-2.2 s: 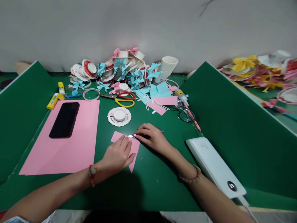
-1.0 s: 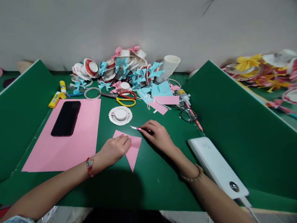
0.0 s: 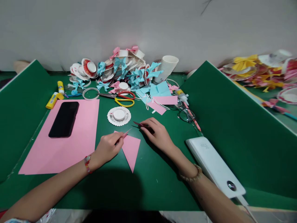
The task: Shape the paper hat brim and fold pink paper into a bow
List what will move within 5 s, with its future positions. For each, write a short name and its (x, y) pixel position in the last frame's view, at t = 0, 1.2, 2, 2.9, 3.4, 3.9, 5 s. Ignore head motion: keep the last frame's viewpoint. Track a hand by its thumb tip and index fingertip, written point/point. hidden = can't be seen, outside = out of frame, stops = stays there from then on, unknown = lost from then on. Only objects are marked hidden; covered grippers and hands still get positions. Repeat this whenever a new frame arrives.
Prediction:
pink craft knife: (143, 126) (137, 136) (138, 139) (139, 135) (138, 134) (140, 132) (144, 124)
left hand: (122, 137)/(125, 137) (123, 139)/(126, 138) (124, 139)/(127, 138) (134, 156)/(130, 143) (136, 158)/(131, 142) (135, 157)/(131, 142) (126, 148)/(127, 145)
right hand: (143, 127)/(140, 126) (137, 137)/(134, 137) (135, 140)/(135, 144) (139, 136)/(139, 136) (138, 135)/(137, 134) (139, 133)/(139, 133) (144, 124)/(144, 126)

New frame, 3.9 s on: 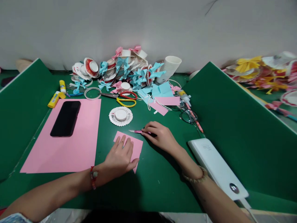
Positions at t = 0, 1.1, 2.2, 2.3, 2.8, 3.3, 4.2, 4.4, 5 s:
pink craft knife: (142, 132) (146, 125) (143, 136) (141, 139) (137, 135) (140, 134) stops
left hand: (137, 158)/(133, 143) (128, 148)/(129, 145) (123, 137)/(121, 143) (124, 137)/(121, 143) (129, 146)/(128, 145) (136, 156)/(132, 143) (138, 162)/(134, 145) stops
right hand: (141, 134)/(141, 134) (146, 125)/(146, 126) (147, 133)/(144, 134) (144, 138)/(141, 140) (141, 137)/(136, 137) (141, 135)/(138, 135) (142, 133)/(140, 134) stops

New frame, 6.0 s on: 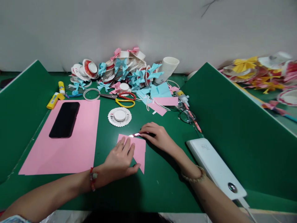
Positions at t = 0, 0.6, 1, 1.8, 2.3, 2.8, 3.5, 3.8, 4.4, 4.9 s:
pink craft knife: (139, 134) (137, 134) (136, 134) (134, 133) (133, 133) (132, 133) (132, 132) (132, 132) (131, 132) (129, 132)
left hand: (138, 162)/(134, 144) (139, 162)/(134, 144) (139, 162)/(133, 144) (139, 162)/(134, 144) (139, 163)/(134, 144) (139, 163)/(134, 144) (135, 156)/(127, 140) stops
right hand: (141, 134)/(139, 135) (139, 134)/(136, 134) (138, 134)/(136, 134) (136, 133)/(134, 133) (134, 133)/(132, 133) (134, 133)/(132, 132) (134, 132)/(132, 132) (134, 132)/(132, 132) (133, 132)/(131, 132) (131, 131)/(129, 131)

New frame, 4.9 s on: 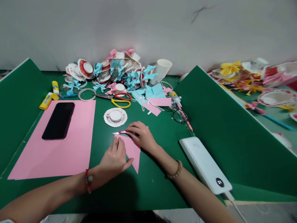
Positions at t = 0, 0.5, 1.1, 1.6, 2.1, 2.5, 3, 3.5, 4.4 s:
pink paper folded into a triangle: (133, 153) (134, 157) (132, 160) (121, 141) (114, 130) (116, 135) (111, 131) (115, 127) (116, 123)
pink craft knife: (124, 132) (131, 126) (147, 131) stops
pink paper strip: hidden (130, 145) (129, 142) (126, 126) (140, 102) stops
left hand: (131, 157)/(123, 142) (127, 151)/(123, 141) (127, 150)/(126, 129) (120, 134)/(119, 134) (112, 126)/(111, 130) (111, 127)/(109, 130) (103, 119)/(103, 126) (117, 127)/(115, 128) (111, 124)/(110, 134)
right hand: (126, 131)/(125, 131) (136, 132)/(131, 130) (130, 149)/(131, 144) (127, 131)/(132, 140) (144, 93)/(148, 93) (117, 129)/(119, 132) (120, 130)/(121, 133) (122, 127)/(125, 130) (125, 125)/(125, 130)

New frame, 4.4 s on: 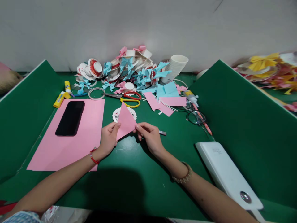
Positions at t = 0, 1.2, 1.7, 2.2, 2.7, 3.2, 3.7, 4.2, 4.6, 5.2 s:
pink paper folded into a triangle: (125, 122) (123, 122) (125, 122) (124, 126) (125, 122) (124, 124) (125, 102) (135, 104) (130, 104) (124, 105)
left hand: (121, 123)/(119, 133) (121, 124)/(123, 124) (123, 125)/(120, 130) (122, 126)/(124, 119) (117, 121)/(123, 115) (130, 132)/(126, 121) (136, 119)/(128, 100) (137, 125)/(134, 103) (133, 124)/(131, 106) (129, 106)/(123, 99)
right hand: (135, 125)/(134, 129) (130, 132)/(136, 134) (142, 124)/(144, 121) (132, 134)/(129, 131) (135, 128)/(135, 135) (132, 130)/(135, 137) (138, 113)/(143, 118) (148, 102)/(155, 108) (142, 100)/(145, 107) (133, 109)/(137, 113)

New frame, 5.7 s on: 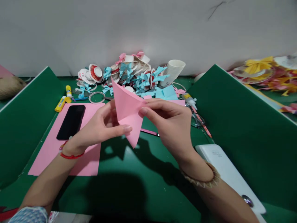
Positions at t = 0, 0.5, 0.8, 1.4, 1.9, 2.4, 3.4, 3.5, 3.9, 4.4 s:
pink paper folded into a triangle: (128, 112) (128, 109) (127, 111) (123, 116) (121, 114) (121, 114) (120, 118) (119, 118) (116, 120) (115, 120)
left hand: (135, 128)/(134, 106) (140, 126)/(140, 119) (138, 123)/(135, 120) (129, 120)/(127, 114) (122, 120)/(122, 116) (122, 120)/(122, 115) (121, 114)/(121, 114) (117, 106)/(117, 110) (109, 92)/(112, 100) (110, 94)/(115, 94)
right hand: (140, 108)/(140, 112) (140, 108)/(144, 111) (138, 111)/(145, 109) (138, 113)/(146, 101) (138, 114)/(146, 102) (138, 113)/(145, 102) (136, 116)/(143, 104) (134, 118)/(141, 105) (129, 122)/(133, 110) (128, 121)/(131, 111)

